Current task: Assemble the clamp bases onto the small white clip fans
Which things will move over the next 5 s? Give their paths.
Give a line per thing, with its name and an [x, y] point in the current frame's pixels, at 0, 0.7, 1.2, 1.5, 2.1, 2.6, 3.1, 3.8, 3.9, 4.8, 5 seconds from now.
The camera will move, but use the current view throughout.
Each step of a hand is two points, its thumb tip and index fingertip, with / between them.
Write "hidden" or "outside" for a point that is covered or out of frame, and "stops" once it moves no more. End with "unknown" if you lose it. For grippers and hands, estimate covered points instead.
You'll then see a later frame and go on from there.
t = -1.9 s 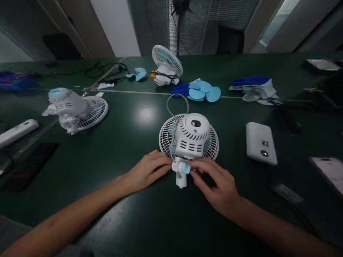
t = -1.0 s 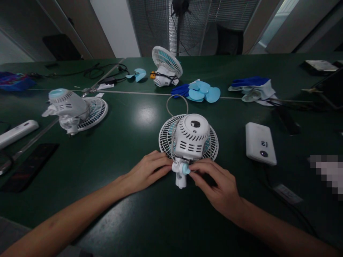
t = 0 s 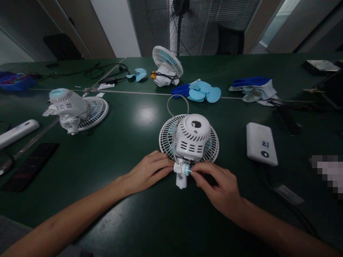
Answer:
right hand: [194, 174]/[192, 173] [197, 176]/[193, 169] [193, 175]/[192, 170] [194, 174]/[191, 176] [193, 174]/[191, 171] [196, 177]/[190, 169] [196, 176]/[187, 167] [195, 176]/[188, 166] [194, 176]/[188, 166] [192, 174]/[193, 177] [195, 176]/[192, 176]

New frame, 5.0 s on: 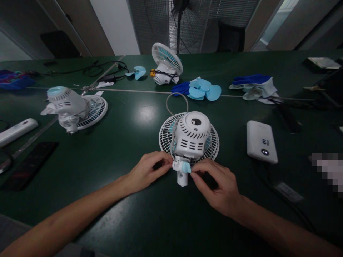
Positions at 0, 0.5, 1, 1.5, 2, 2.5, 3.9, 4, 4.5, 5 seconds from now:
right hand: [194, 174]/[191, 174] [194, 173]/[188, 166] [192, 173]/[190, 171] [193, 174]/[189, 165] [194, 175]/[187, 166] [193, 174]/[187, 165] [193, 173]/[191, 174] [195, 174]/[192, 174] [193, 171]/[191, 173] [193, 172]/[192, 170]

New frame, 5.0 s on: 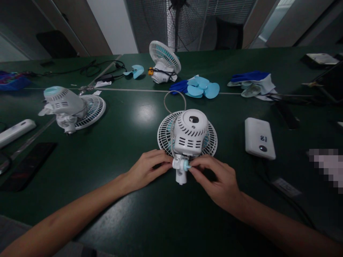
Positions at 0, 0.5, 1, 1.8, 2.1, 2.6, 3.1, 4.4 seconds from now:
white clip fan with white motor cap: [188, 135] [189, 134] [183, 125] [132, 84] stops
light blue thumb screw: [186, 166] [192, 164] [180, 146] [134, 92] stops
white clip fan with blue motor cap: [73, 108] [73, 108] [73, 108] [73, 108] [73, 108] [75, 105] [74, 106] [82, 112]
left hand: [171, 167]/[176, 164] [183, 177]/[186, 152] [181, 154]/[180, 142] [133, 96]/[128, 89] [102, 120]/[92, 103] [85, 119]/[79, 109] [84, 118]/[82, 114] [89, 123]/[82, 121]
right hand: [191, 170]/[190, 168] [199, 175]/[196, 185] [203, 172]/[202, 185] [201, 171]/[200, 185] [201, 170]/[199, 183] [200, 171]/[198, 184] [200, 171]/[198, 185] [196, 171]/[197, 184]

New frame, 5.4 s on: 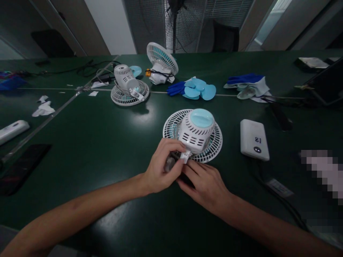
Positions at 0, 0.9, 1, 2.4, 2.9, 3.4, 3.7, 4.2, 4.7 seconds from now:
white forked clamp bracket: [170, 164] [167, 171] [168, 171] [176, 173] [177, 173] [177, 163] stops
white thumb screw: hidden [182, 170] [184, 170] [200, 156] [199, 156] [200, 156] [198, 157] [194, 160] [190, 157]
left hand: [180, 160]/[184, 153] [173, 179]/[168, 169] [174, 184]/[170, 170] [176, 187]/[176, 174] [179, 189]/[177, 174] [177, 177]/[177, 164] [177, 173]/[178, 160] [177, 175]/[176, 147] [171, 159]/[176, 148]
right hand: [181, 177]/[178, 171] [188, 174]/[180, 167] [191, 174]/[183, 168] [206, 161]/[205, 155] [204, 161]/[203, 155] [205, 162]/[204, 155] [203, 162]/[203, 156] [201, 165]/[198, 164] [196, 162]/[192, 162]

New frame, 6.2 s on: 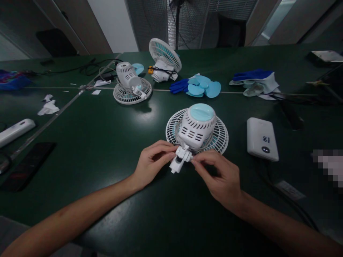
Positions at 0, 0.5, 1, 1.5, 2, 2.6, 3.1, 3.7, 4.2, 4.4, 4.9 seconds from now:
right hand: [196, 163]/[193, 160] [196, 163]/[195, 158] [195, 166]/[194, 156] [195, 163]/[194, 161] [196, 167]/[196, 157] [197, 166]/[194, 157] [200, 165]/[196, 159] [201, 168]/[196, 159] [201, 162]/[198, 153] [200, 165]/[197, 156] [199, 163]/[196, 156]

